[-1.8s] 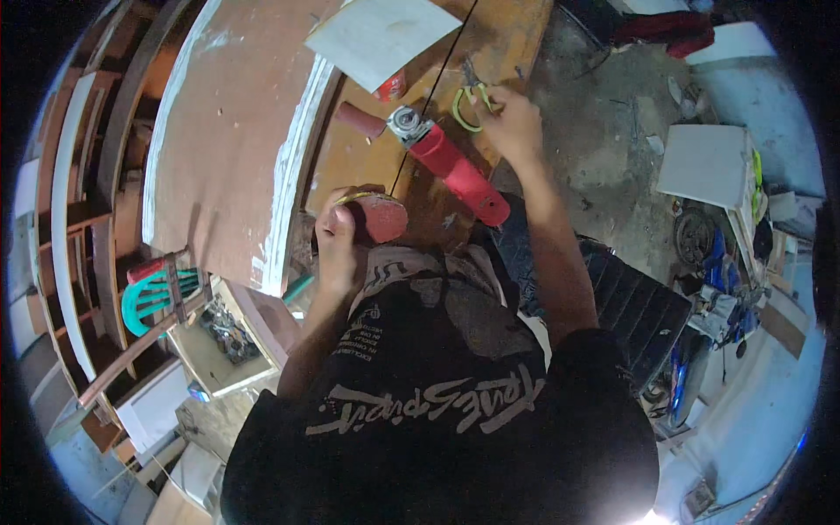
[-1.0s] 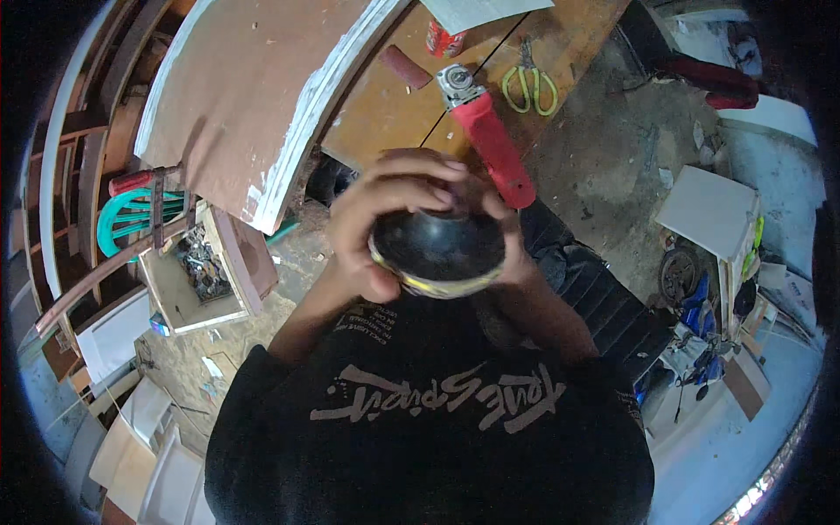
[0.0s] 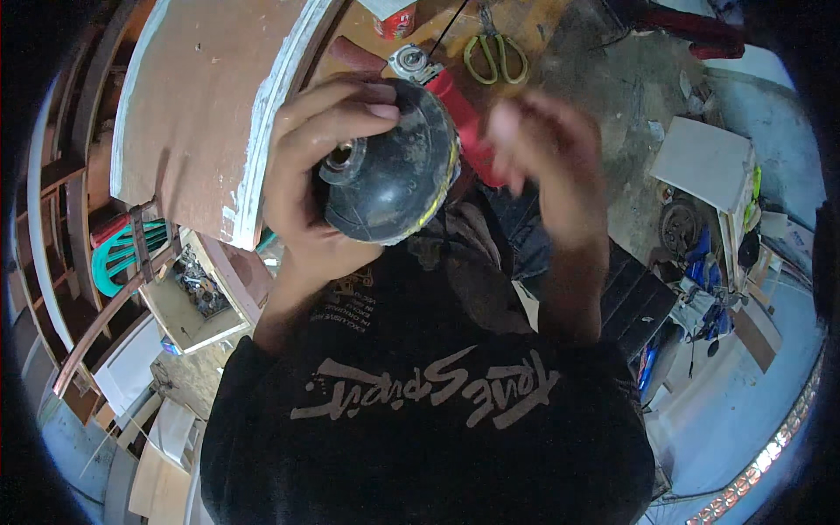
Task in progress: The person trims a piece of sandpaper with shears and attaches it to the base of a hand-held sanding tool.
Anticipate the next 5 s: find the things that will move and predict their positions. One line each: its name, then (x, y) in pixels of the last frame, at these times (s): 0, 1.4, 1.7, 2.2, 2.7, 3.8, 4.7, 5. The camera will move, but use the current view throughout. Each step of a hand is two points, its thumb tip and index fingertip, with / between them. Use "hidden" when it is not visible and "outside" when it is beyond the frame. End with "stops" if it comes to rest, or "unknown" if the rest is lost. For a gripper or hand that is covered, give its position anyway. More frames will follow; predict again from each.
round black sanding pad with sandpaper: (391, 168) (422, 121) (423, 117) (418, 103) (437, 90) (464, 102) (496, 121) (506, 124)
left hand: (431, 171)/(381, 107) (459, 134)/(396, 34) (453, 120)/(403, 19) (465, 111)/(420, 32) (495, 113)/outside (506, 121)/outside (456, 138)/(457, 121) (451, 128)/(456, 111)
right hand: (494, 114)/(487, 114) (485, 145)/(456, 167) (478, 170)/(455, 161) (471, 146)/(450, 158) (451, 177)/(440, 154) (620, 136)/(555, 87) (526, 106)/(510, 76) (549, 122)/(543, 85)

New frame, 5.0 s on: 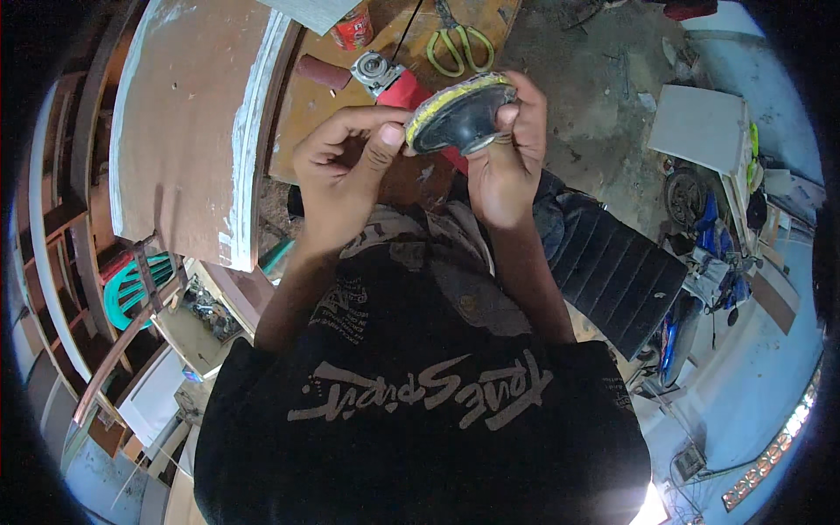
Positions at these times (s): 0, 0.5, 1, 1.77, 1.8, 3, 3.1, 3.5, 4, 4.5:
round black sanding pad with sandpaper: (459, 114) (455, 111) (446, 111) (458, 121) (459, 121) (492, 154) (478, 141) (454, 151) (436, 138) (380, 154)
left hand: (400, 129)/(405, 111) (404, 122)/(405, 109) (398, 127)/(396, 119) (416, 138)/(423, 132) (417, 140)/(426, 133) (456, 193)/(455, 173) (442, 182)/(436, 159) (416, 171)/(416, 149) (387, 138)/(390, 128) (349, 135)/(363, 127)
right hand: (504, 104)/(495, 68) (484, 107)/(484, 70) (474, 110)/(470, 81) (495, 119)/(485, 106) (497, 118)/(486, 105) (507, 155)/(496, 101) (482, 146)/(486, 99) (463, 138)/(459, 113) (477, 134)/(471, 115) (466, 107)/(472, 101)

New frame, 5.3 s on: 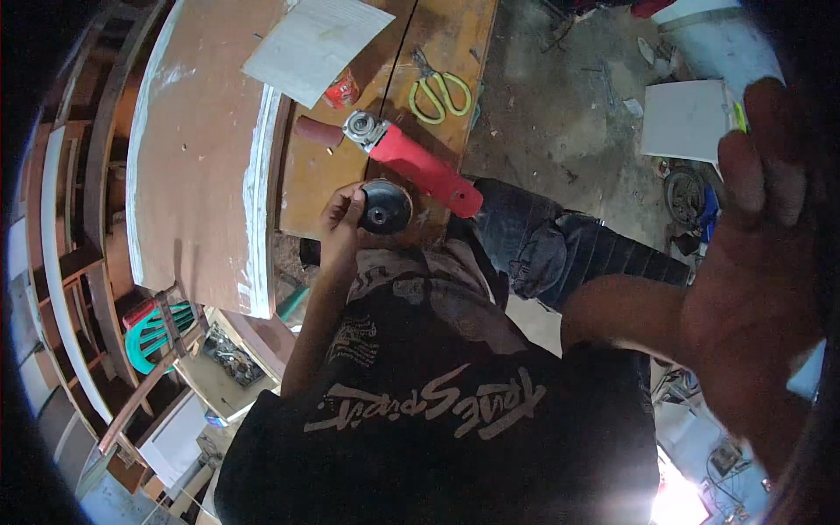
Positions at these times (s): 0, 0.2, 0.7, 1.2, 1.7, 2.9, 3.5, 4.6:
round black sanding pad with sandpaper: (385, 207) (380, 207) (384, 208) (387, 206) (388, 192) (359, 160) (356, 180) (367, 174)
yellow-handled shears: (436, 89) (436, 89) (436, 89) (436, 89) (433, 84) (447, 219) (444, 225) (451, 218)
left hand: (357, 187)/(368, 182) (356, 188)/(366, 181) (358, 189)/(369, 184) (360, 185)/(371, 180) (356, 185)/(367, 178) (365, 189)/(348, 145) (397, 211)/(364, 160) (419, 198)/(381, 150)

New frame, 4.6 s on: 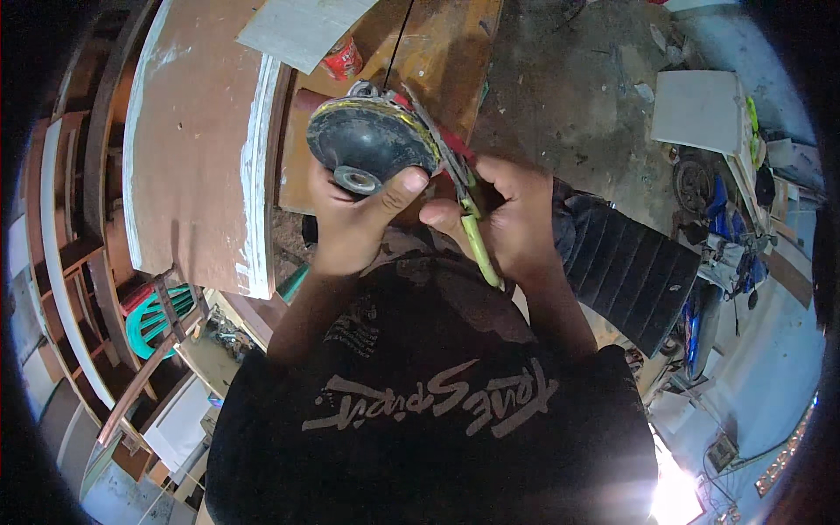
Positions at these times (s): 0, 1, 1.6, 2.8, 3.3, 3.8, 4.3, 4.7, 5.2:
round black sanding pad with sandpaper: (371, 144) (340, 137) (356, 146) (375, 161) (380, 175) (381, 174) (381, 187) (375, 178) (396, 194)
yellow-handled shears: (462, 193) (473, 200) (465, 211) (472, 203) (476, 211) (482, 205) (474, 209) (545, 209) (497, 239)
left hand: (428, 170)/(386, 119) (392, 165)/(355, 113) (419, 191)/(376, 113) (433, 200)/(373, 128) (432, 225)/(383, 139) (447, 224)/(376, 118) (436, 229)/(389, 145) (429, 220)/(379, 155) (448, 243)/(386, 153)
right hand: (415, 216)/(454, 179) (447, 271)/(450, 157) (413, 293)/(458, 197) (425, 294)/(475, 186) (425, 283)/(478, 201) (423, 289)/(469, 150) (421, 309)/(487, 174) (484, 301)/(552, 169) (438, 340)/(495, 203)

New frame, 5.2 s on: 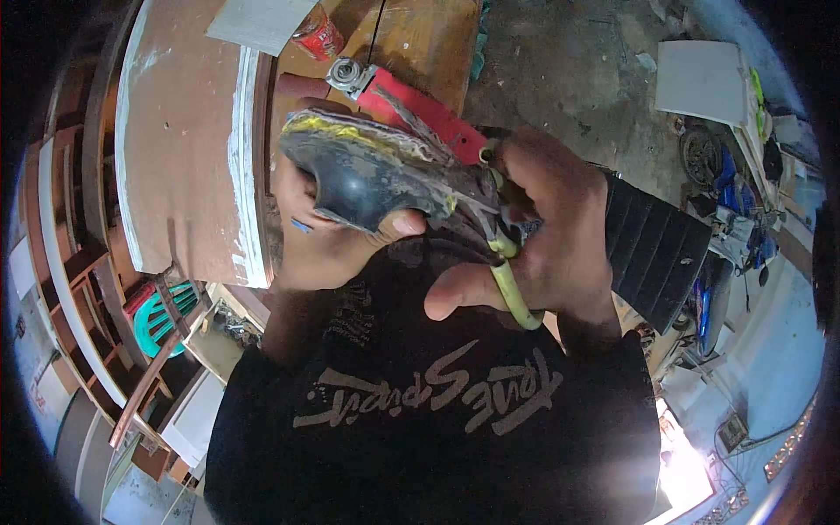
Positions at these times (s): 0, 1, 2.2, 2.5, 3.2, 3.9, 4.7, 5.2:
round black sanding pad with sandpaper: (369, 168) (363, 156) (372, 159) (371, 167) (367, 163) (380, 155) (384, 162) (373, 159)
yellow-handled shears: (484, 210) (492, 184) (485, 172) (487, 176) (486, 174) (495, 164) (497, 158) (494, 153)
left hand: (428, 218)/(359, 125) (436, 200)/(385, 119) (425, 197)/(363, 102) (427, 211)/(366, 112) (420, 200)/(359, 108) (395, 181)/(360, 110) (346, 182)/(346, 109) (329, 166)/(341, 101)
right hand: (422, 329)/(483, 170) (424, 295)/(517, 167) (434, 272)/(513, 160) (438, 278)/(510, 158) (434, 266)/(515, 157) (441, 244)/(511, 151) (445, 260)/(525, 157) (443, 253)/(528, 145)

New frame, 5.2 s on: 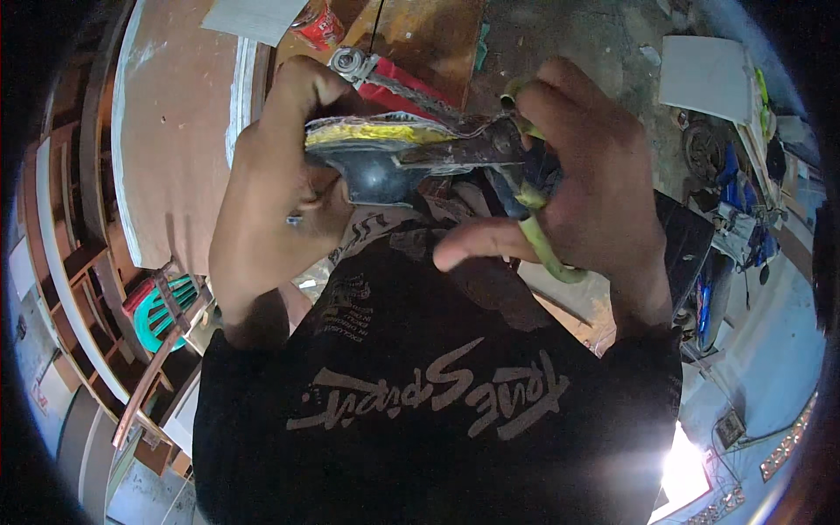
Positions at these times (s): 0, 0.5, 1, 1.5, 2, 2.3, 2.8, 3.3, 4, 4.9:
round black sanding pad with sandpaper: (378, 155) (386, 122) (373, 152) (379, 154) (384, 160) (383, 166) (380, 190) (366, 145) (359, 175) (374, 227)
yellow-handled shears: (505, 151) (511, 147) (516, 162) (519, 161) (522, 163) (528, 168) (534, 182) (554, 145) (522, 179) (542, 216)
left hand: (332, 161)/(345, 94) (372, 206)/(341, 95) (439, 247)/(325, 92) (443, 252)/(338, 99) (438, 248)/(358, 103) (440, 255)/(356, 109) (441, 271)/(342, 130) (436, 248)/(339, 80) (425, 256)/(360, 112) (447, 286)/(403, 169)
right hand: (450, 252)/(540, 144) (440, 238)/(538, 148) (445, 301)/(534, 162) (454, 284)/(548, 163) (463, 265)/(544, 153) (472, 267)/(556, 164) (461, 268)/(569, 160) (510, 275)/(534, 123) (465, 325)/(548, 170) (484, 282)/(588, 156)

